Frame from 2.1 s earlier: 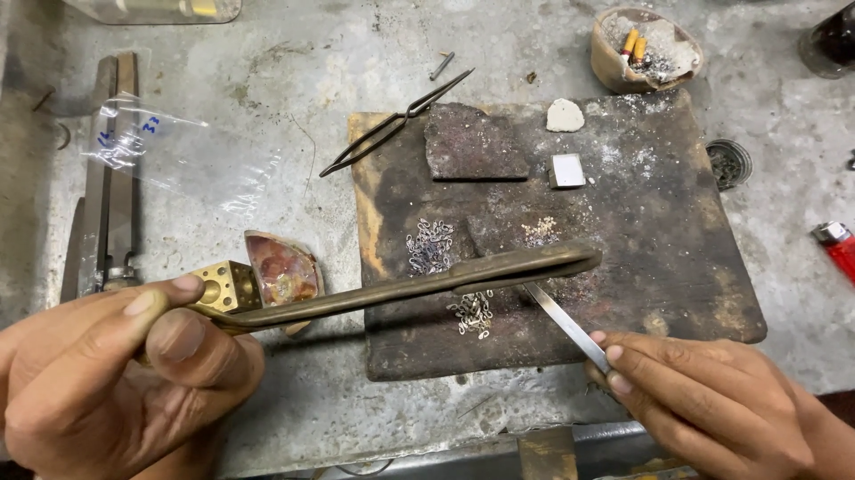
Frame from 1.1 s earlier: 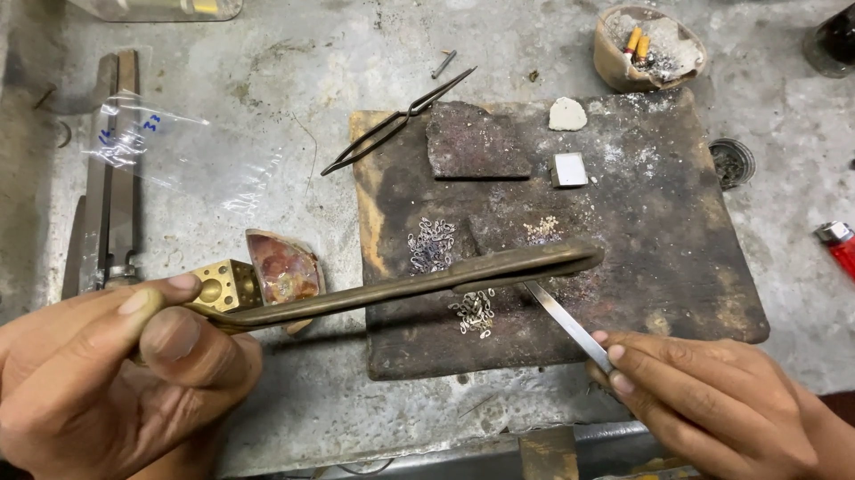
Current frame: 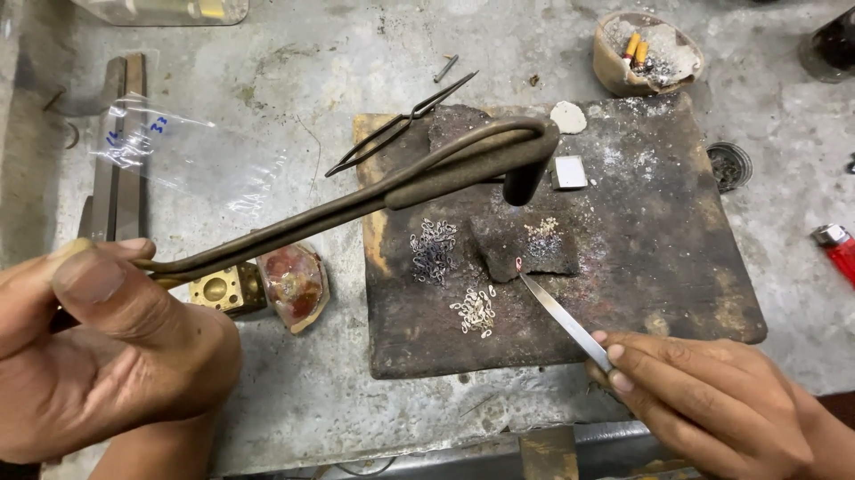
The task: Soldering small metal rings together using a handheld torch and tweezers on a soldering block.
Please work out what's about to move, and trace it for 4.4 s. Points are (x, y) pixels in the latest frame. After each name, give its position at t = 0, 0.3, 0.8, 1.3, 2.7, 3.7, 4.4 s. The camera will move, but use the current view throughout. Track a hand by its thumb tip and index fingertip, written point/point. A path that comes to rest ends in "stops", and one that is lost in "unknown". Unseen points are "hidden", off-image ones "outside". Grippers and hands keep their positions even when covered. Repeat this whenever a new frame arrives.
brass gas torch with black hose: (261, 243) (234, 231) (112, 270) (90, 292) (168, 271) (188, 196) outside
long steel tweezers: (585, 341) (586, 344) (547, 374) (667, 353) (675, 305) outside outside
small oval metal ring: hidden hidden hidden hidden (501, 322) (562, 289) hidden
left hand: (67, 258)/(109, 253) (55, 244)/(122, 262) outside/(38, 260) outside/(14, 274) (28, 264)/(76, 265) (6, 210)/(88, 224) outside
right hand: (630, 410)/(614, 377) (642, 429)/(615, 382) (554, 395)/(557, 369) (609, 346)/(649, 325) (659, 300)/(681, 303) outside outside

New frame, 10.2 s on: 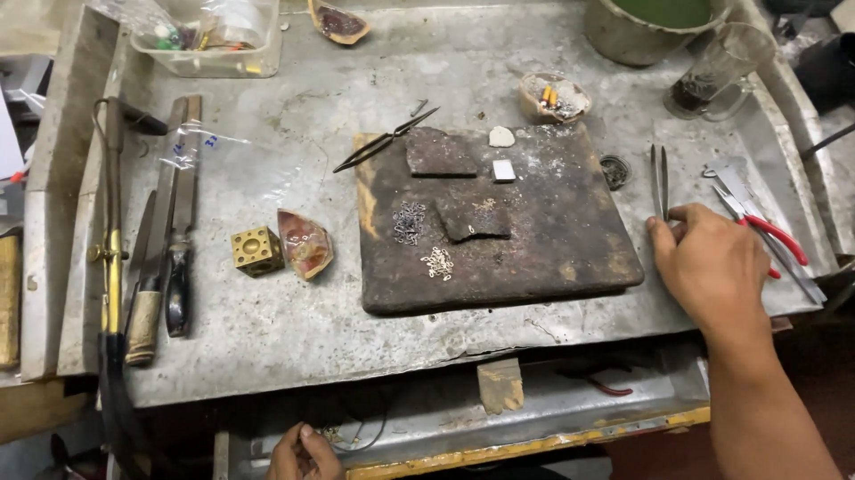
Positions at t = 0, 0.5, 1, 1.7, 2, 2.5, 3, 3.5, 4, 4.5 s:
long steel tweezers: (663, 207) (684, 181) (577, 217) (566, 224) (564, 221) (576, 222) (562, 222) (552, 217) stops
right hand: (653, 220)/(675, 216) (685, 194)/(696, 200) (581, 227)/(608, 224) (569, 231)/(598, 228) (567, 227)/(594, 223) (573, 224)/(600, 221) (570, 226)/(597, 224) (554, 221)/(581, 221) stops

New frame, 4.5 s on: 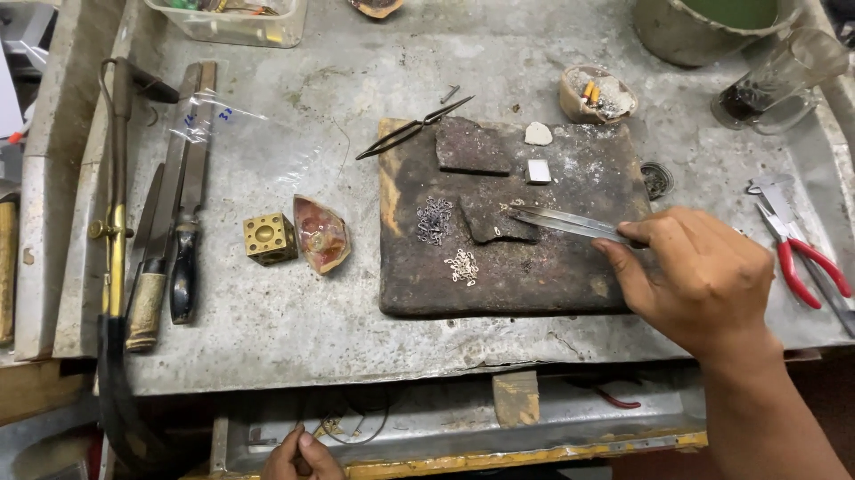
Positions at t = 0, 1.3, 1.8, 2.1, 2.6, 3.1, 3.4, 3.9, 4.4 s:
long steel tweezers: (597, 231) (609, 226) (606, 222) (606, 226) (610, 247) (626, 257) (628, 254) (620, 256) (627, 260)
right hand: (602, 235)/(635, 237) (613, 233)/(645, 232) (603, 229)/(638, 230) (607, 233)/(641, 234) (612, 258)/(640, 252) (625, 264)/(656, 275) (632, 271)/(659, 263) (622, 266)/(654, 266) (631, 268)/(663, 269)

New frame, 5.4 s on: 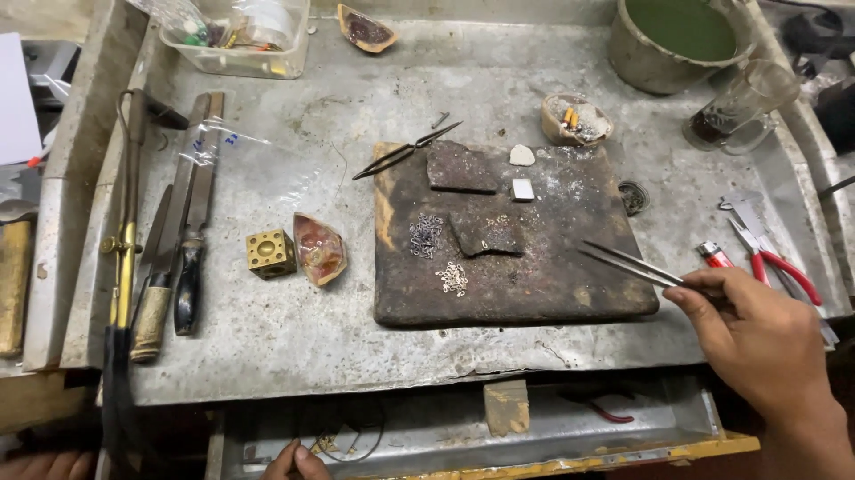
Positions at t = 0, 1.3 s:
long steel tweezers: (657, 275) (674, 270)
left hand: (298, 443)/(296, 440) (16, 468)/(4, 468)
right hand: (672, 297)/(689, 282) (697, 288)/(695, 279)

